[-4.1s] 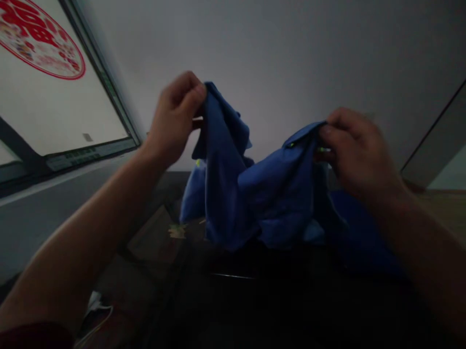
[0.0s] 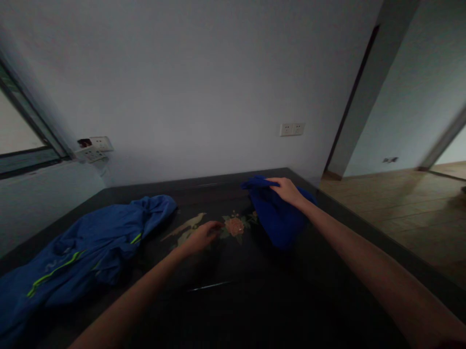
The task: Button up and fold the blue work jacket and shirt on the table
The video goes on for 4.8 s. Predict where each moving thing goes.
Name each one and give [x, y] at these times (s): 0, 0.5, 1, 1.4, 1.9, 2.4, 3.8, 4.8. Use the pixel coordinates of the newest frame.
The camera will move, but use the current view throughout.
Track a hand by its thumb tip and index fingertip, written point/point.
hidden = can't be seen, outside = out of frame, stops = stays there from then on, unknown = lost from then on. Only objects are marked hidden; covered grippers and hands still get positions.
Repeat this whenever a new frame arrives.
dark blue work jacket with wide reflective stripe: [280, 211] hidden [232, 254] [231, 252] [285, 232] [285, 256] [257, 238] [239, 273]
right hand: [270, 186]/[263, 182] [258, 155]/[248, 151] [252, 205]/[247, 197] [245, 230]/[239, 217] [375, 238]/[360, 226] [309, 228]/[304, 226] [293, 224]/[289, 222] [274, 243]/[268, 238]

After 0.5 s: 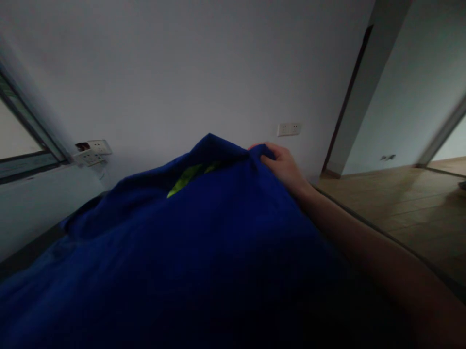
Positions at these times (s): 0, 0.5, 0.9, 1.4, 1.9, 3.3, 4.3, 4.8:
dark blue work jacket with wide reflective stripe: hidden [231, 253] [230, 252] [282, 230] [284, 254] [256, 237] [239, 272] [241, 276]
right hand: [255, 155]/[246, 152] [250, 204]/[246, 198] [245, 229]/[238, 217] [372, 234]/[357, 223] [307, 227]/[302, 225] [292, 223]/[288, 221] [273, 241]/[267, 237] [256, 215]/[250, 212]

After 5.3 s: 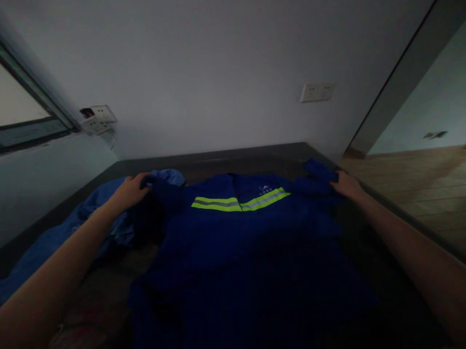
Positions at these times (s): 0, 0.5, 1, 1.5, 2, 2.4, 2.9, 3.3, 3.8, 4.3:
dark blue work jacket with wide reflective stripe: [244, 257] [246, 259] [246, 254] [244, 233] [245, 234] [242, 232] stops
left hand: [150, 186]/[150, 170] [231, 200]/[227, 201] [227, 196]/[235, 193] [215, 171]/[219, 169] [236, 179]/[236, 174] [237, 188]/[238, 187] [239, 183]/[239, 183] stops

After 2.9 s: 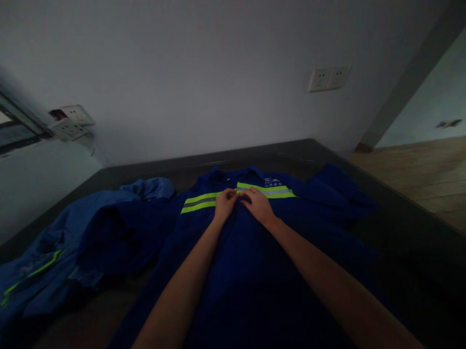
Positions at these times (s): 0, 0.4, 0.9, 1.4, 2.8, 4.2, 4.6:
dark blue work jacket with wide reflective stripe: [240, 257] [240, 261] [241, 262] [241, 260] [243, 267] [239, 272] [240, 270]
left hand: [239, 194]/[238, 194] [238, 194]/[238, 194] [238, 195]/[238, 195] [238, 194]/[238, 194] [243, 194]/[242, 194] [239, 225]/[235, 230] [239, 226]/[238, 230]
right hand: [242, 200]/[240, 197] [242, 201]/[240, 200] [243, 200]/[242, 200] [243, 198]/[243, 200] [245, 195]/[241, 186] [241, 198]/[241, 197] [241, 229]/[244, 230]

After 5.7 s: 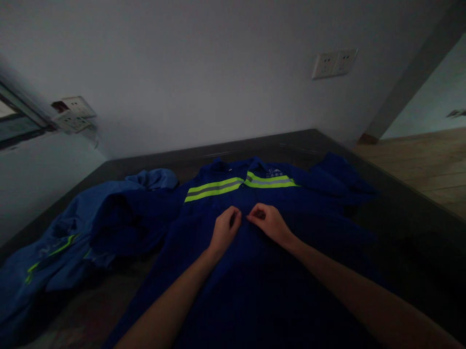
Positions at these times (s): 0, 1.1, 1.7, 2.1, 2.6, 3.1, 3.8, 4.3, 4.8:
left hand: [241, 213]/[240, 220] [243, 215]/[243, 219] [242, 213]/[242, 218] [245, 212]/[241, 220] [243, 210]/[241, 217] [244, 212]/[241, 219] [242, 213]/[244, 212] [246, 223]/[254, 216] [222, 199]/[223, 205]
right hand: [247, 217]/[250, 219] [247, 218]/[246, 213] [248, 220]/[244, 219] [247, 220]/[246, 224] [245, 221]/[242, 225] [247, 217]/[245, 220] [249, 218]/[246, 217] [258, 210]/[257, 212] [264, 197]/[266, 195]

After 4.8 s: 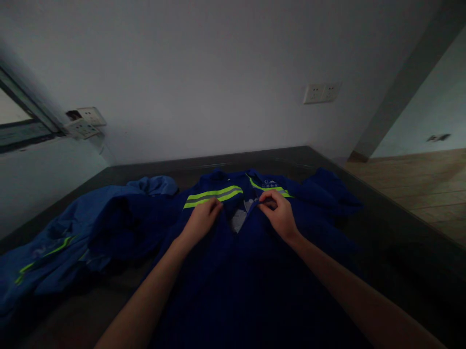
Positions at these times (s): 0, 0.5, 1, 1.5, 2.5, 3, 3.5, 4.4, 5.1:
dark blue work jacket with wide reflective stripe: [244, 254] [242, 264] [234, 264] [234, 264] [235, 264] [237, 268] [239, 292] [230, 287] [231, 287]
left hand: [221, 205]/[221, 212] [238, 247]/[232, 252] [232, 243]/[230, 253] [235, 245]/[232, 258] [236, 255]/[236, 265] [234, 250]/[234, 247] [243, 283]/[230, 293] [227, 255]/[224, 267] [227, 254]/[222, 269]
right hand: [260, 204]/[261, 202] [250, 195]/[248, 194] [236, 253]/[234, 253] [236, 256]/[232, 254] [240, 255]/[228, 245] [242, 249]/[240, 252] [249, 231]/[253, 232] [227, 270]/[228, 265] [231, 267]/[231, 271]

